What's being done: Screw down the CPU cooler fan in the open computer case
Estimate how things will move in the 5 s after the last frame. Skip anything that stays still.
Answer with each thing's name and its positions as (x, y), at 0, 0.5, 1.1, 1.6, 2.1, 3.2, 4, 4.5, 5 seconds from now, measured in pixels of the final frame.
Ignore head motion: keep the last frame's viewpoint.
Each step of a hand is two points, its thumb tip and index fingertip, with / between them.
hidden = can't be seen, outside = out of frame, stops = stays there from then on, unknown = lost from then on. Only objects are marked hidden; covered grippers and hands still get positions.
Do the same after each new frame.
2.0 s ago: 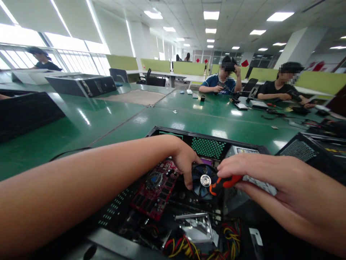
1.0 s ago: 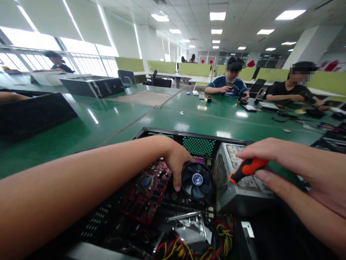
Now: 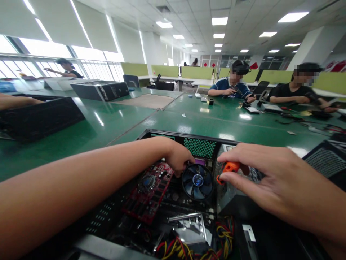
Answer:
orange and black screwdriver: (227, 171) (237, 173) (218, 197) (218, 212) (235, 201) (244, 169) (244, 171) (246, 170) (243, 167)
left hand: (177, 179)/(190, 175) (200, 163)/(200, 168) (197, 188)/(197, 172) (183, 198)/(196, 177) (184, 199)/(205, 173) (185, 199)/(206, 179) (183, 199)/(205, 179) stops
right hand: (226, 169)/(217, 168) (240, 174)/(229, 173) (234, 200)/(208, 200) (223, 225)/(226, 220) (250, 208)/(235, 203) (255, 167)/(226, 165) (257, 168)/(231, 162) (247, 169)/(236, 171) (252, 168)/(229, 166)

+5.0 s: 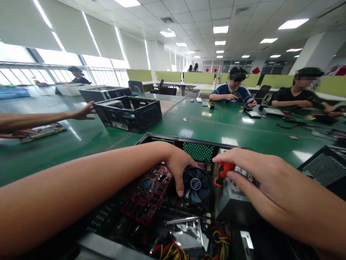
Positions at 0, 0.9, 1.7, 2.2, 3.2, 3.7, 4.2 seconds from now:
orange and black screwdriver: (223, 172) (203, 201) (206, 198) (218, 188) (223, 170) (227, 178) (221, 171)
right hand: (230, 173)/(211, 171) (222, 204)/(196, 209) (228, 228)/(227, 215) (234, 186)/(214, 188) (229, 167)/(214, 162) (224, 179)/(232, 184) (228, 171)/(211, 163)

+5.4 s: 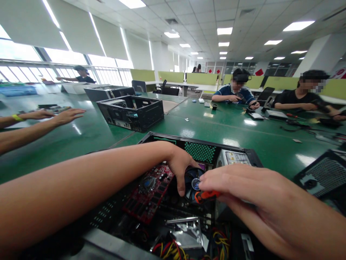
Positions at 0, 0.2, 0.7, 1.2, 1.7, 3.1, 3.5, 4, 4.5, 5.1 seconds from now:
orange and black screwdriver: (205, 195) (213, 202) (215, 196) (226, 168) (226, 172) (225, 171) (231, 175) (228, 175) (210, 194) (213, 205)
right hand: (225, 193)/(202, 203) (217, 207)/(211, 207) (220, 198)/(210, 200) (240, 170)/(221, 159) (235, 172)/(213, 168) (232, 169)/(220, 168) (223, 180)/(238, 181) (237, 175)/(216, 173) (233, 206)/(214, 193) (219, 207)/(215, 207)

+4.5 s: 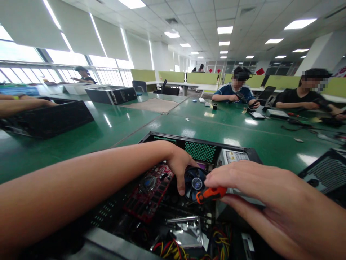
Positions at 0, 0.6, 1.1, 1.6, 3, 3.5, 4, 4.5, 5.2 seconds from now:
orange and black screwdriver: (209, 194) (212, 205) (213, 202) (214, 196) (224, 178) (224, 176) (225, 175) (223, 177) (220, 180)
right hand: (232, 205)/(213, 192) (218, 207)/(214, 206) (221, 206)/(209, 205) (224, 197)/(212, 206) (233, 178)/(215, 174) (233, 176)/(214, 174) (226, 174)/(218, 174) unknown

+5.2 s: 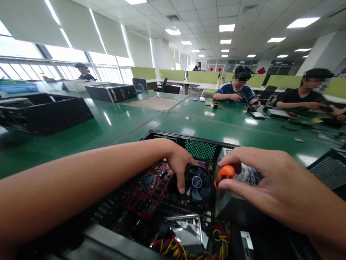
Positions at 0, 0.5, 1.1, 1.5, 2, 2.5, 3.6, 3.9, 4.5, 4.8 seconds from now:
orange and black screwdriver: (224, 176) (213, 185) (213, 189) (215, 188) (236, 161) (223, 145) (219, 156) (220, 157) (223, 157) (227, 162)
left hand: (177, 196)/(198, 181) (181, 193)/(198, 179) (180, 194)/(199, 181) (180, 196)/(200, 182) (179, 194)/(200, 180) (178, 180)/(202, 166) (178, 186)/(201, 175) (178, 186)/(201, 175) (181, 188)/(202, 176) (182, 189)/(203, 175)
right hand: (224, 176)/(223, 176) (226, 188)/(207, 189) (221, 192)/(211, 193) (222, 189)/(212, 189) (246, 158)/(228, 152) (231, 145)/(212, 138) (228, 155)/(210, 151) (227, 155)/(211, 151) (227, 156)/(210, 147) (225, 162)/(217, 159)

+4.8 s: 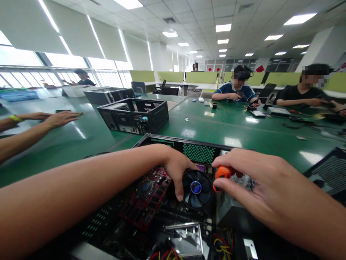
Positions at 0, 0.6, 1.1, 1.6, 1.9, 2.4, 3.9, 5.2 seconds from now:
orange and black screwdriver: (221, 177) (214, 180) (198, 206) (197, 197) (199, 202) (202, 199) (223, 175) hidden
left hand: (176, 203)/(200, 184) (173, 205)/(200, 186) (169, 204)/(196, 187) (171, 204)/(195, 186) (172, 204)/(195, 186) (173, 206)/(194, 189) stops
right hand: (219, 177)/(211, 173) (216, 181)/(203, 175) (218, 206)/(187, 198) (206, 198)/(179, 197) (211, 201)/(192, 203) (217, 209)/(198, 210) (240, 191)/(227, 168) unknown

